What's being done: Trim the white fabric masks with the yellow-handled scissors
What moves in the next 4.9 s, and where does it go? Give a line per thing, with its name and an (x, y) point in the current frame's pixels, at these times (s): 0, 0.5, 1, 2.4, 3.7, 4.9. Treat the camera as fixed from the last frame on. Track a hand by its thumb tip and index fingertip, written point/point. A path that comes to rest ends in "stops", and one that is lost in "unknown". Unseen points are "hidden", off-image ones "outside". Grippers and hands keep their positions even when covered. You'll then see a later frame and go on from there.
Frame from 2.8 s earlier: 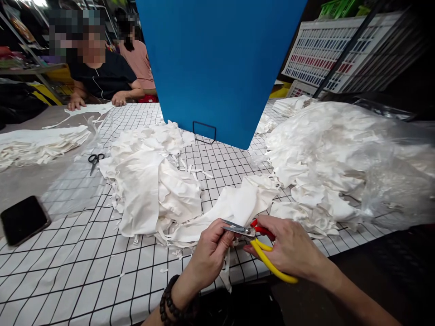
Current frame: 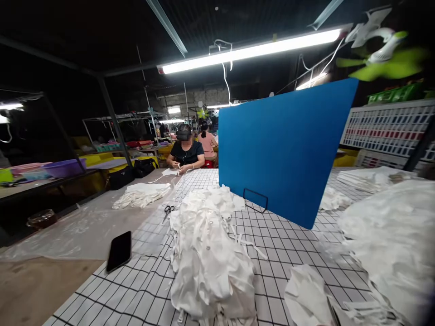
yellow-handled scissors: hidden hidden outside outside (403, 267) (326, 305)
white fabric mask: hidden hidden (297, 302) (327, 321) (351, 307) (279, 313)

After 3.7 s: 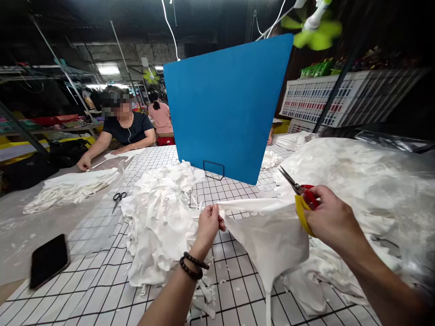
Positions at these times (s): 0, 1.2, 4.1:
yellow-handled scissors: (301, 197) (260, 235) hidden
white fabric mask: (266, 235) (222, 258) (223, 241)
left hand: (217, 203)/(220, 211) (198, 263)/(201, 239) (227, 266)/(233, 276)
right hand: (296, 202)/(301, 198) (259, 248)/(254, 239) unknown

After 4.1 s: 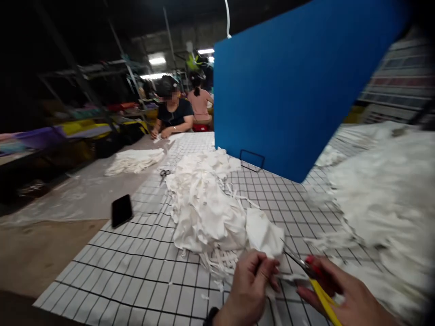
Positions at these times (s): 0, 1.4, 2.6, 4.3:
yellow-handled scissors: hidden (329, 316) (337, 237) (343, 191)
white fabric mask: (263, 234) (272, 241) (217, 197) (217, 197)
left hand: (273, 260)/(276, 271) (289, 284)/(299, 298) (229, 168)/(216, 162) (293, 220)/(285, 213)

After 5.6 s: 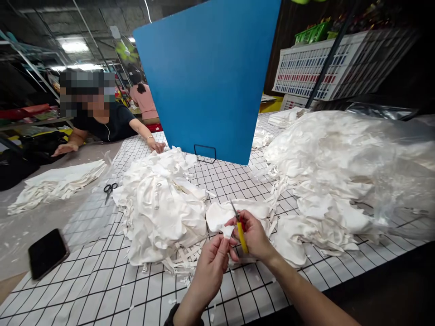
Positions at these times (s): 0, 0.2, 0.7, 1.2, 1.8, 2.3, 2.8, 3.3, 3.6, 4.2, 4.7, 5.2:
yellow-handled scissors: (239, 228) (242, 229) (263, 253) (259, 255) (257, 257) (266, 237) (277, 263) (269, 247) (253, 237) (267, 245) (256, 255) (258, 258)
white fabric mask: (230, 217) (234, 219) (236, 220) (236, 221) (236, 222) (232, 227) (233, 228) (232, 230) (227, 228) (230, 232) (227, 232) (226, 232)
left hand: (229, 237)/(235, 244) (228, 237)/(230, 244) (235, 237)/(241, 245) (240, 242)/(244, 252) (238, 244)/(243, 253) (201, 237)/(206, 241) (263, 256)/(273, 275) (250, 245)/(252, 254) (241, 243)/(247, 253) (233, 235)/(238, 245) (236, 240)/(238, 253) (237, 242)/(240, 254)
right hand: (228, 230)/(233, 224) (229, 235)/(236, 227) (255, 263)/(263, 249) (252, 259)/(259, 251) (249, 259)/(260, 259) (263, 251)/(268, 239) (271, 267)/(271, 258) (260, 248)/(260, 235) (245, 240)/(247, 232) (254, 256)/(264, 248) (248, 268)/(257, 252) (248, 266)/(259, 262)

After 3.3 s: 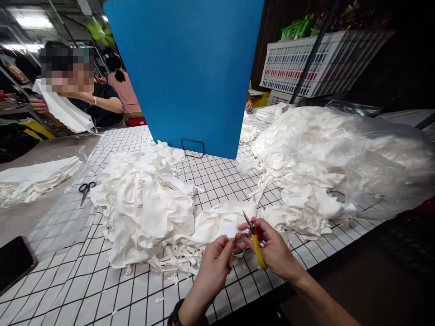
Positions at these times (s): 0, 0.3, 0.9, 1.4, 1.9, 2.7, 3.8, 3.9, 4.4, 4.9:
yellow-handled scissors: (255, 238) (240, 230) (253, 237) (243, 247) (245, 249) (276, 216) (284, 152) (286, 147) (272, 129) (251, 208)
white fabric mask: (220, 224) (215, 223) (219, 226) (215, 226) (214, 227) (186, 212) (144, 202) stops
white fabric mask: hidden hidden hidden hidden hidden hidden hidden hidden (231, 210) (222, 217)
left hand: (237, 238)/(240, 246) (229, 237)/(235, 245) (221, 229)/(225, 238) (224, 234)/(226, 246) (225, 236)/(228, 247) (174, 186)/(178, 191) (210, 223)/(212, 223) (218, 217)/(219, 216) (224, 200)/(233, 204) (198, 180)/(212, 195)
right hand: (246, 240)/(247, 227) (232, 233)/(234, 225) (242, 248)/(251, 239) (236, 260)/(244, 244) (235, 258)/(246, 253) (267, 218)/(273, 223) (274, 156)/(278, 155) (270, 156)/(277, 154) (250, 144)/(257, 139) (246, 226)/(247, 218)

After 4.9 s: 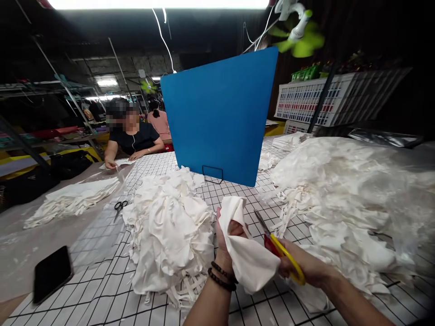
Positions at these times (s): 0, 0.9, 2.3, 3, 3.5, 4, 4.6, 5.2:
yellow-handled scissors: (275, 243) (321, 248) (282, 298) (246, 280) (271, 300) (267, 306) (267, 307) (292, 271)
white fabric mask: (245, 249) (255, 246) (236, 268) (240, 263) (238, 263) (237, 265) (238, 265) (245, 260)
left hand: (221, 207)/(234, 223) (242, 232)/(244, 238) (244, 289)/(251, 289) (232, 286)/(238, 295) (235, 289)/(243, 305) (240, 292)/(248, 309) (240, 292)/(247, 310) (211, 269)/(216, 276)
right hand: (271, 264)/(272, 254) (306, 254)/(310, 250) (267, 298)/(268, 290) (237, 283)/(238, 271) (266, 318)/(274, 294) (260, 325)/(269, 302) (260, 318)/(272, 309) (285, 280)/(287, 272)

